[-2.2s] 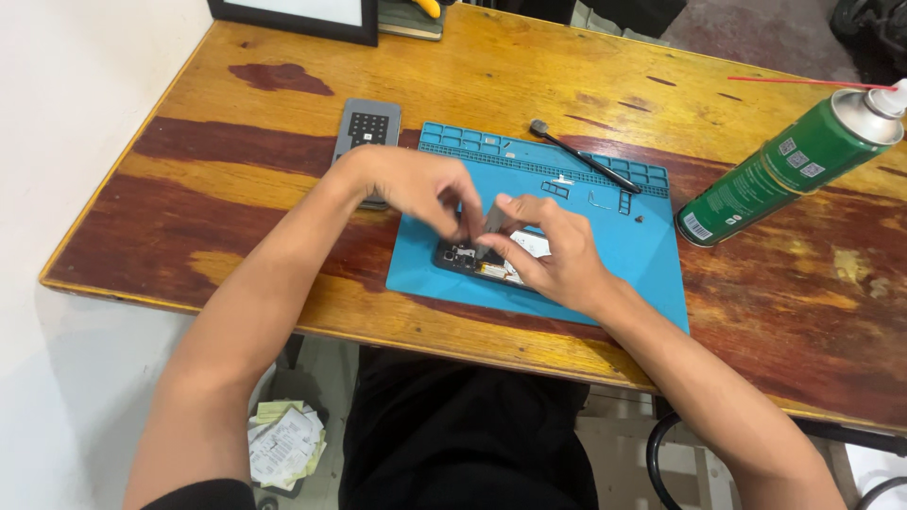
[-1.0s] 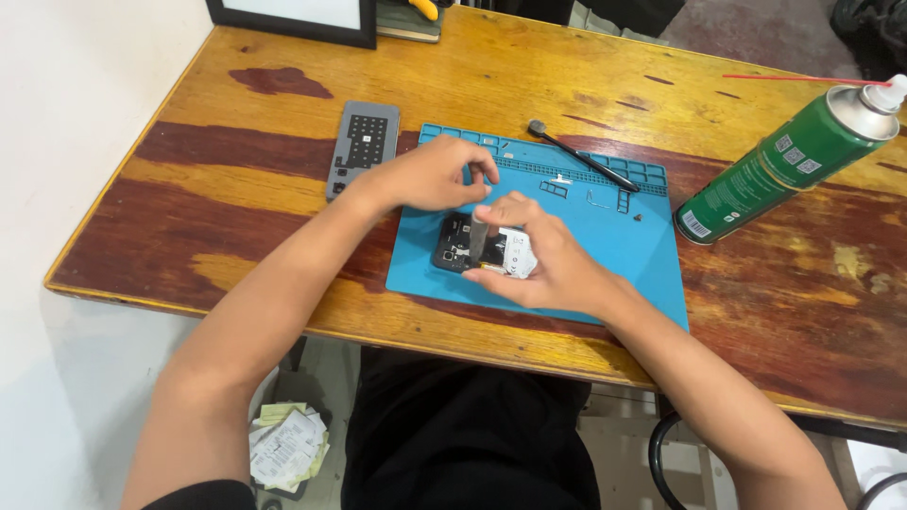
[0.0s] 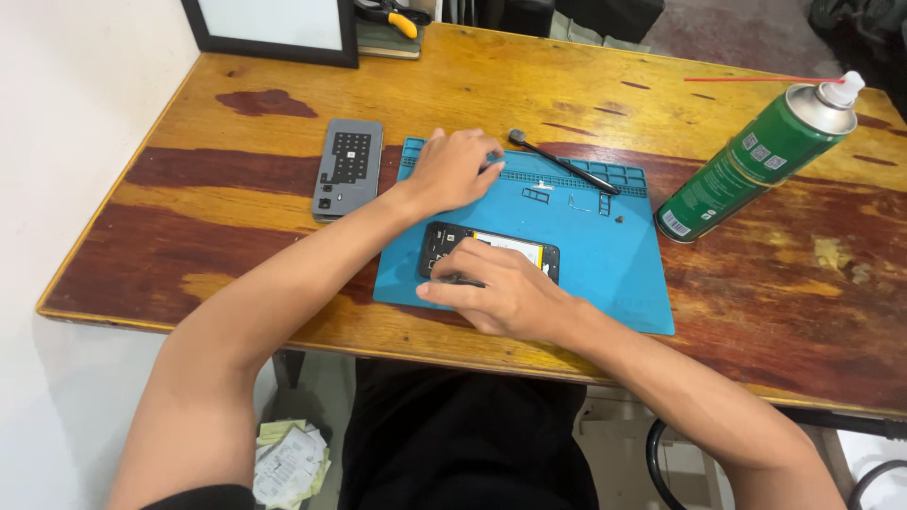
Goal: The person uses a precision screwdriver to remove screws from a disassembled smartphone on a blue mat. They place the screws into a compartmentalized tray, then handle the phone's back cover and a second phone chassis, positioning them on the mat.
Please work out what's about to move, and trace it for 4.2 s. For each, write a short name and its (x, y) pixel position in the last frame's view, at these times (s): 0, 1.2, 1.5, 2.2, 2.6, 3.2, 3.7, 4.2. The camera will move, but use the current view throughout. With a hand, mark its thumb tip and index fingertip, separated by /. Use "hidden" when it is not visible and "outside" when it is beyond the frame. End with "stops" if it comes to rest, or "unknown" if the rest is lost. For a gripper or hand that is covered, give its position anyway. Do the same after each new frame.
gray precision screwdriver: hidden (547, 171) (576, 151) (577, 163) (564, 172) (541, 169) (485, 181) (474, 187)
left hand: (498, 166)/(497, 159) (507, 165)/(500, 169) (496, 177)/(496, 191) (499, 179)/(506, 190) (509, 184)/(507, 190) (479, 163)/(484, 195) (454, 148)/(453, 217) (455, 151)/(449, 222)
right hand: (455, 295)/(422, 287) (522, 186)/(558, 155) (557, 158)/(618, 128) (553, 170)/(621, 146) (547, 176)/(608, 156) (522, 176)/(572, 148) (478, 189)/(505, 145) (468, 198)/(487, 151)

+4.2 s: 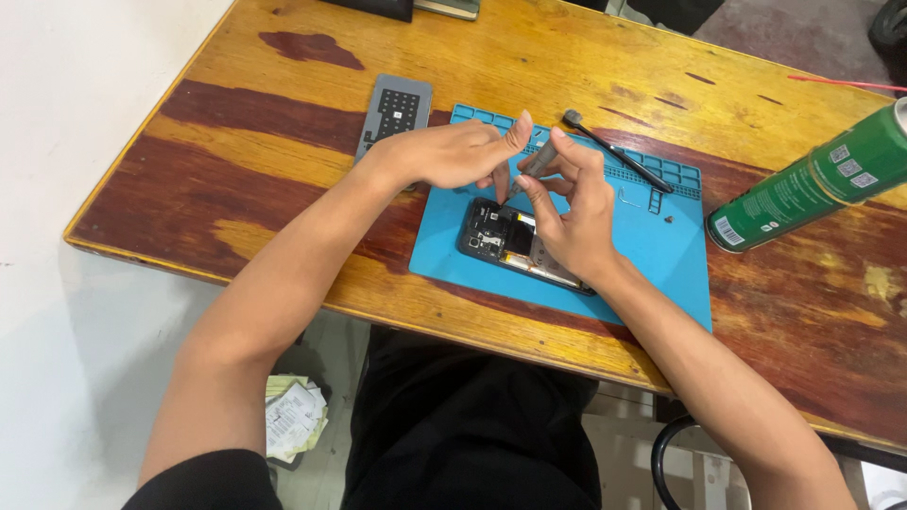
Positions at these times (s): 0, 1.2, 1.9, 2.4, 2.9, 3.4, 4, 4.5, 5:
gray precision screwdriver: (533, 167) (524, 178) hidden hidden (637, 133) (669, 128) (665, 131) (645, 134) (638, 136)
left hand: (523, 125)/(493, 200) (523, 134)/(504, 157) (576, 140)/(587, 136) (581, 135)/(576, 137) (560, 131)/(547, 152) (573, 125)/(573, 153) (575, 133)/(567, 160) (571, 139)/(565, 162) (570, 141)/(563, 166)
right hand: (522, 178)/(556, 130) (515, 202)/(537, 154) (509, 221)/(490, 196) (502, 212)/(507, 189) (618, 148)/(683, 112) (655, 144)/(740, 123) (650, 140)/(733, 113) (628, 147)/(700, 117) (622, 147)/(694, 114)

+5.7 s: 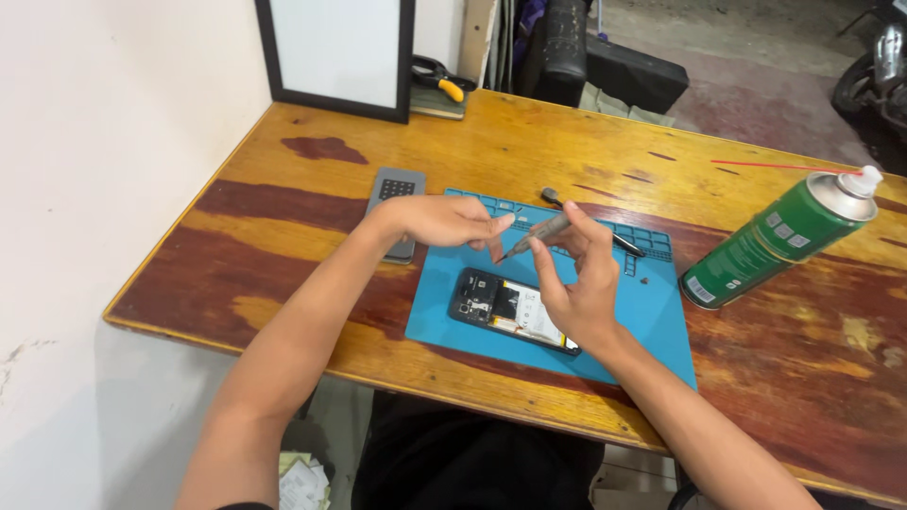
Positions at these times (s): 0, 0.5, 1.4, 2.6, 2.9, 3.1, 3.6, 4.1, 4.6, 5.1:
gray precision screwdriver: (537, 235) (493, 257) (473, 280) (470, 280) (462, 285) (461, 289) (465, 289) (645, 184) (573, 197) (618, 182)
black phone back cover with gray inside: (395, 201) (395, 201) (395, 201) (395, 201) (391, 217) (392, 217) (405, 180) (516, 232) (548, 220) (573, 216)
left hand: (510, 222)/(492, 264) (505, 214)/(455, 293) (503, 225)/(450, 299) (429, 205)/(362, 143) (426, 214)/(365, 149) (412, 209)/(368, 145) (432, 179)/(392, 152) (519, 261)/(549, 181) (529, 214)/(547, 210) (545, 251)/(552, 171)
right hand: (534, 243)/(568, 203) (491, 270)/(515, 222) (470, 291)/(479, 248) (468, 299)/(473, 250) (463, 308)/(467, 256) (461, 309)/(464, 258) (465, 306)/(468, 263) (633, 192)/(657, 151) (600, 212)/(561, 227) (619, 200)/(609, 211)

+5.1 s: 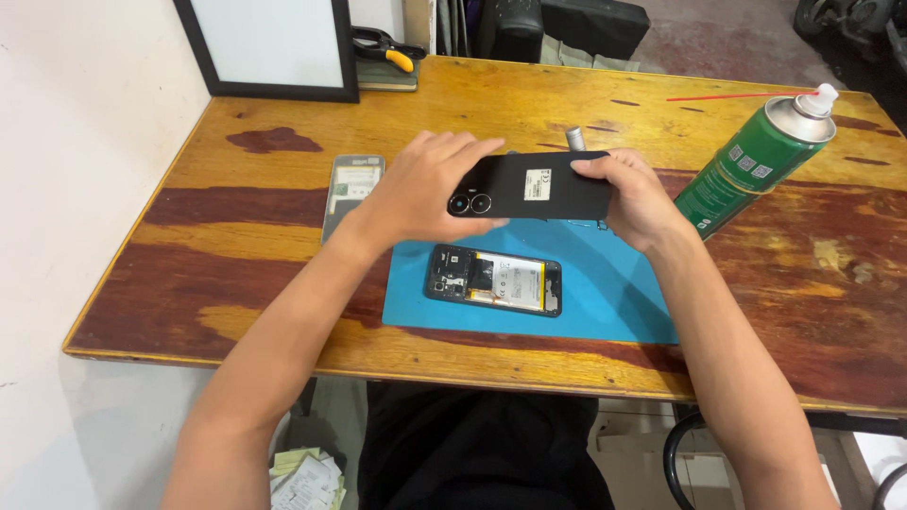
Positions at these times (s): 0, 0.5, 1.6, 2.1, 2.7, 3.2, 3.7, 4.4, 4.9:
gray precision screwdriver: (577, 144) (547, 190) (527, 237) (516, 233) hidden hidden hidden hidden hidden
black smartphone body: (493, 280) (493, 280) (493, 285) (493, 281) (510, 189) stops
black phone back cover with gray inside: (529, 186) (507, 236) (492, 279) (493, 278) (525, 187) (512, 183) stops
left hand: (508, 224)/(505, 142) (479, 274)/(474, 204) (450, 310)/(470, 246) (447, 310)/(482, 241) (472, 141)/(472, 115) (485, 170)/(494, 162) (488, 176)/(498, 168) (493, 180)/(496, 155) (492, 180)/(498, 145)
right hand: (580, 163)/(571, 175) (534, 281)/(540, 215) (534, 334)/(526, 251) (532, 325)/(533, 257) (521, 198)/(512, 198) (511, 193)/(519, 180) (518, 189)/(518, 182) (516, 192)/(518, 179) (534, 171)/(519, 182)

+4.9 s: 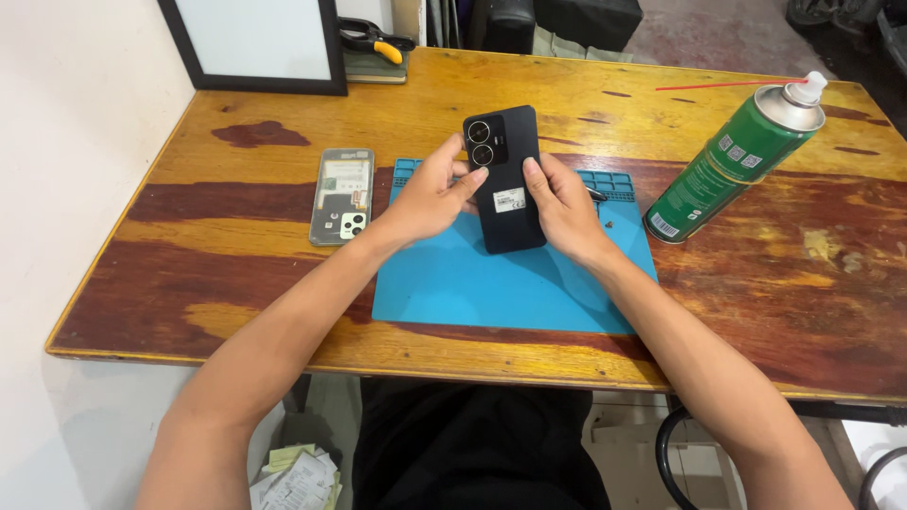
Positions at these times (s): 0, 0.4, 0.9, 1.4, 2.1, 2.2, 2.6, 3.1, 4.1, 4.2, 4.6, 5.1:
gray precision screwdriver: hidden hidden hidden hidden (510, 199) (512, 197) (525, 202) (530, 200) (518, 201) (519, 198) (524, 191) (544, 180)
black smartphone body: (506, 180) (492, 196) (477, 193) (457, 229) (456, 238) (460, 235) (469, 236) (466, 235) (463, 232) (459, 228) (456, 208) (456, 211)
black phone back cover with gray inside: (506, 180) (489, 197) (477, 193) (457, 228) (456, 236) (461, 234) (469, 235) (466, 233) (463, 231) (459, 226) (457, 207) (456, 209)
left hand: (484, 173)/(490, 138) (482, 149)/(493, 134) (457, 132)/(458, 130) (422, 194)/(405, 201) (444, 253)/(454, 209) (446, 259)/(462, 212) (443, 262)/(483, 218) (466, 266)/(484, 228) (473, 256)/(479, 204) (473, 251)/(478, 199) (465, 230)/(470, 183) (439, 241)/(434, 177)
right hand: (527, 163)/(511, 175) (506, 189)/(525, 196) (486, 229)/(525, 206) (486, 249)/(489, 197) (488, 256)/(489, 210) (490, 255)/(490, 208) (510, 269)/(502, 213) (509, 268)/(502, 212) (505, 269)/(504, 206) (502, 263)/(503, 202) (495, 240)/(498, 188) (497, 242)/(516, 169)

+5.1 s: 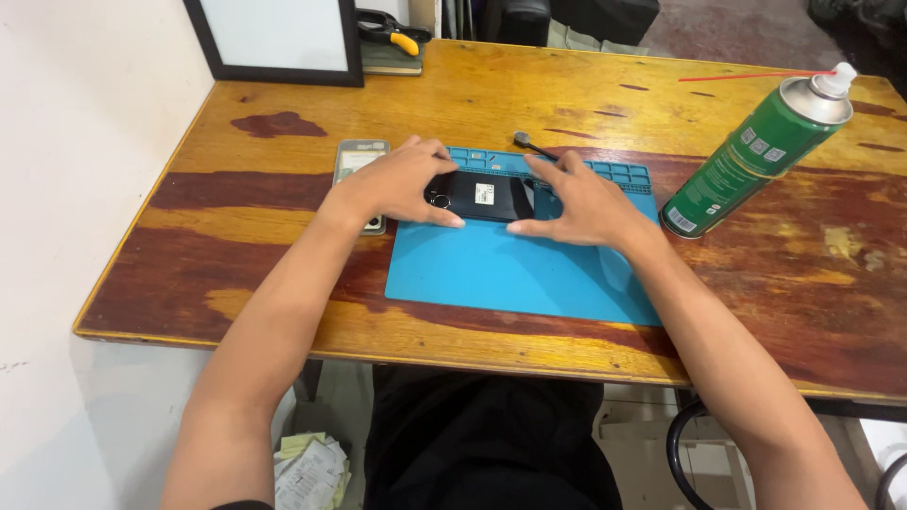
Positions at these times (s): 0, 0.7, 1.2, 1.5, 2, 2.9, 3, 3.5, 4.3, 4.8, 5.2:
gray precision screwdriver: (559, 170) (589, 155) (590, 159) (549, 195) (536, 212) (562, 198) stops
black smartphone body: (475, 197) (463, 158) (466, 150) stops
black phone back cover with gray inside: (475, 195) (463, 155) (466, 148) stops
second phone chassis in clear case: (360, 181) (360, 181) (360, 181) (360, 189) (360, 189) (505, 158) (514, 157) (519, 174) (510, 221) (496, 130) (429, 120)
translucent plastic sheet: hidden hidden hidden hidden hidden hidden hidden (503, 137) (550, 134) (561, 148) (529, 163)
left hand: (455, 231)/(450, 167) (449, 188)/(432, 138) (454, 177)/(438, 114) (400, 167)/(358, 145) (396, 167)/(357, 139) (463, 135)/(471, 147) (467, 142)/(472, 171) (430, 87)/(497, 132) (498, 202)/(506, 200) (461, 126)/(475, 118) (412, 93)/(432, 137)
right hand: (513, 232)/(532, 160) (563, 159)/(585, 147) (567, 168)/(583, 153) (527, 208)/(535, 192) (519, 222)/(523, 208) (534, 190)/(534, 161) (546, 174)/(548, 158) (554, 150)/(542, 167) (597, 122)/(595, 141) (570, 170)/(578, 151) (547, 253)/(546, 217)

